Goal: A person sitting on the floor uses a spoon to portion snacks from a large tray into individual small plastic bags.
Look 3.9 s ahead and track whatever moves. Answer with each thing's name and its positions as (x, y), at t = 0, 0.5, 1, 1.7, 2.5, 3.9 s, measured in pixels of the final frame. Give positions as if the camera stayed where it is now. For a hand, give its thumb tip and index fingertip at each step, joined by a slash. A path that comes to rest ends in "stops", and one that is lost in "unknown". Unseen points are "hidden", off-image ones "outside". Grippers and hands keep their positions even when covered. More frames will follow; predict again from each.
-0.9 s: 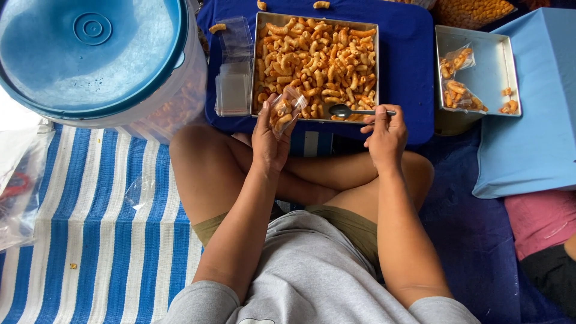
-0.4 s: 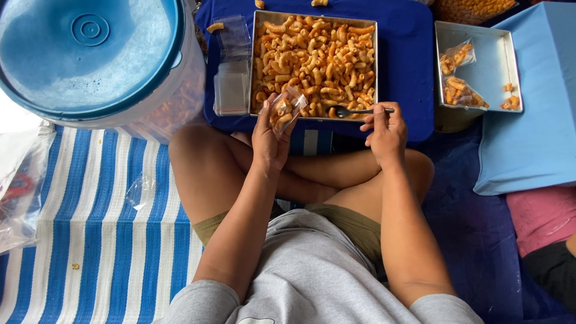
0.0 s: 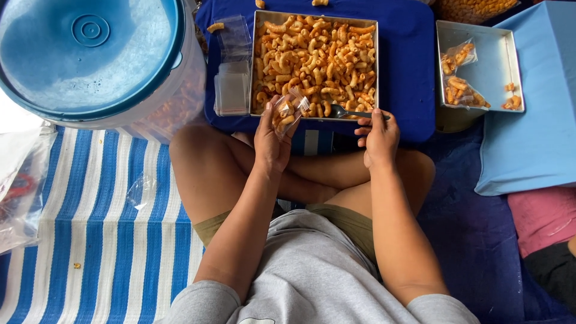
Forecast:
metal spoon: (357, 113) (369, 98) (338, 101) (381, 98) hidden (451, 142)
small clear plastic bag of snacks: (289, 112) (293, 111) (296, 111) (295, 112) (403, 102) (491, 93)
left hand: (269, 104)/(277, 96) (274, 104)/(283, 96) (278, 103)/(287, 94) (278, 105)/(286, 95) (323, 127)/(328, 123) (239, 103)/(225, 79)
right hand: (377, 110)/(372, 112) (397, 96)/(389, 98) (362, 100)/(355, 100) (415, 95)/(401, 90) (420, 101)/(421, 96) (487, 136)/(483, 120)

